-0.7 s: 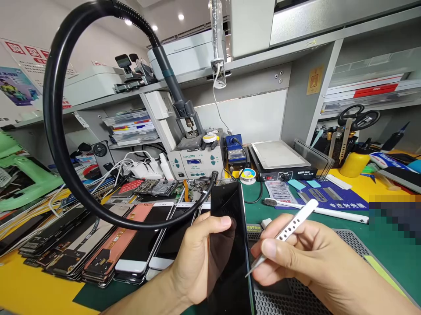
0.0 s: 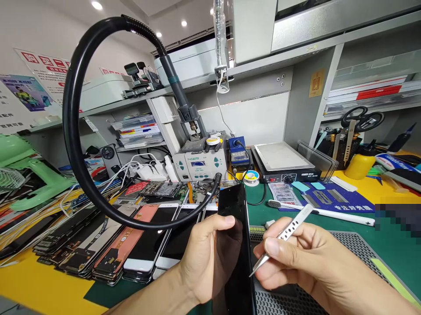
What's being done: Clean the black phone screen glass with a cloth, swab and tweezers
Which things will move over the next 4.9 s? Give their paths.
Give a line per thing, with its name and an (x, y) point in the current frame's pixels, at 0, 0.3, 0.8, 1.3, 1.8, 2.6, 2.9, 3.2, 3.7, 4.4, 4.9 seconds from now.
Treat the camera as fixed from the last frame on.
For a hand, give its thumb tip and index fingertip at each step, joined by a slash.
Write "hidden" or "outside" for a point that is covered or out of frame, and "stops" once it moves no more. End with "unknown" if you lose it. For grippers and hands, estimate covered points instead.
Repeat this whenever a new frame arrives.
black smartphone: (234, 254) (234, 255) (233, 254) (233, 253) (232, 253) (233, 254) (236, 254) (239, 256) (239, 255) (243, 254) (249, 257)
perforated metal tweezers: (283, 239) (281, 245) (279, 249) (278, 258) (276, 259) (281, 243) (286, 236) (290, 233) (289, 238) (305, 222) (318, 212)
left hand: (232, 219)/(249, 234) (231, 216)/(243, 239) (232, 217)/(244, 238) (231, 216)/(245, 237) (230, 216)/(243, 228) (233, 217)/(244, 232) (236, 224)/(249, 227) (239, 230)/(250, 235) (239, 227)/(249, 234) (249, 242)/(266, 228) (256, 249)/(271, 236)
right hand: (257, 237)/(264, 247) (255, 244)/(264, 253) (255, 245)/(263, 261) (255, 257)/(265, 271) (255, 262)/(261, 274) (256, 239)/(265, 255) (261, 231)/(269, 253) (264, 227)/(271, 245) (260, 234)/(269, 251) (278, 217)/(280, 232) (284, 206)/(286, 223)

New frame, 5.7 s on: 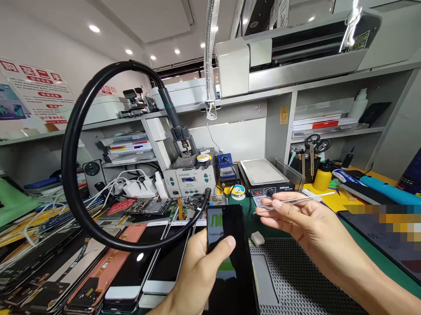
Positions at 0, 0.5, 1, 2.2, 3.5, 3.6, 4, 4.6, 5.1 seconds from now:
black smartphone: (230, 261) (224, 259) (219, 255) (206, 225) (205, 221) (207, 222) (213, 231) (215, 235) (221, 239)
perforated metal tweezers: (287, 202) (303, 185) (282, 197) (280, 204) stops
white toothbrush: (297, 222) (297, 222) (297, 222) (260, 283) (267, 230) (270, 222) (257, 256) (255, 260) (268, 217)
left hand: (235, 233)/(241, 222) (228, 229)/(231, 223) (224, 224)/(227, 215) (198, 206)/(199, 206) (198, 206)/(193, 218) (198, 206)/(194, 215) (203, 208)/(202, 212) (204, 210)/(200, 225) (208, 212)/(205, 223)
right hand: (272, 196)/(270, 198) (279, 184)/(278, 188) (278, 201)/(276, 192) (263, 279)/(262, 280) (262, 231)/(257, 229) (264, 222)/(260, 222) (257, 252)/(261, 264) (254, 258)/(260, 268) (264, 218)/(267, 227)

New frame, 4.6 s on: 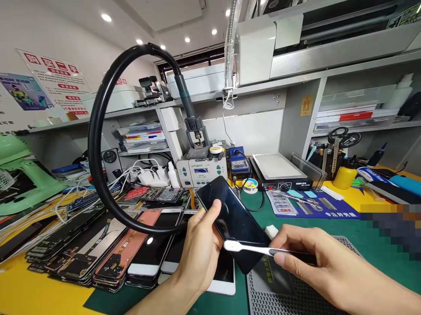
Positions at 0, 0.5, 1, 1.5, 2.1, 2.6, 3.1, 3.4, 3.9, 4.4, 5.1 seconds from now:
black smartphone: (234, 224) (240, 229) (249, 236) (254, 242) (260, 251) (260, 253) (264, 257) (262, 257) (265, 258) (257, 253) (249, 249)
white toothbrush: (275, 252) (290, 211) (283, 235) (297, 206) (279, 234) (292, 218) (296, 202) (281, 232) (280, 224) (293, 224) (293, 230)
left hand: (223, 199)/(218, 213) (226, 201)/(222, 211) (232, 205)/(238, 216) (234, 206)/(240, 210) (260, 235)/(261, 221) (260, 233)/(264, 220) (269, 241)/(274, 220) (268, 243)/(275, 232) (270, 245)/(276, 231) (257, 235)/(262, 222) (246, 224)/(249, 214)
right hand: (274, 249)/(278, 260) (286, 212)/(287, 221) (281, 237)/(284, 245) (294, 206)/(293, 214) (279, 234)/(280, 243) (287, 219)/(287, 225) (293, 205)/(293, 209) (282, 235)/(283, 242) (282, 231)/(281, 236) (290, 225)/(294, 233) (289, 227)/(298, 241)

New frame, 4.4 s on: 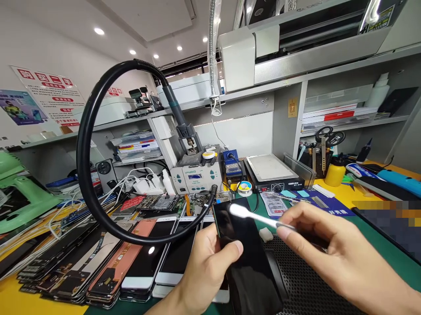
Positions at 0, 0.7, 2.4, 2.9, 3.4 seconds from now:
black smartphone: (246, 258) (238, 255) (223, 261) (220, 261) (220, 253)
white toothbrush: (280, 227) (281, 232) (277, 227) (281, 238) (285, 250)
left hand: (246, 240)/(250, 226) (235, 229)/(238, 219) (231, 228)/(249, 227) (225, 225)/(235, 226) (220, 218)/(218, 214)
right hand: (277, 228)/(282, 235) (275, 230)/(286, 243) (274, 227)/(289, 243) unknown

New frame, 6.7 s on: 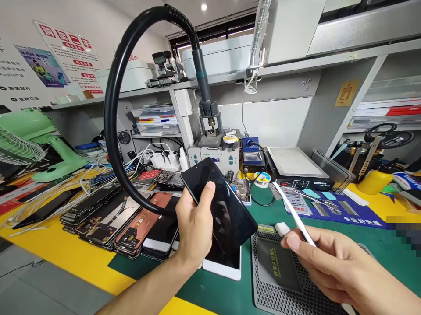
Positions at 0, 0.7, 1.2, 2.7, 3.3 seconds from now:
black smartphone: (220, 207) (233, 212) (250, 204) (245, 200) (216, 179)
white toothbrush: (306, 234) (290, 232) (313, 234) (309, 224) (294, 210)
left hand: (214, 182)/(210, 176) (228, 186)/(220, 178) (266, 209)/(250, 194) (265, 197)/(260, 190) (232, 175)/(229, 166)
right hand: (285, 233)/(301, 260) (263, 238)/(287, 253) (288, 236)/(316, 253) (286, 220)/(284, 229) (294, 220)/(293, 209)

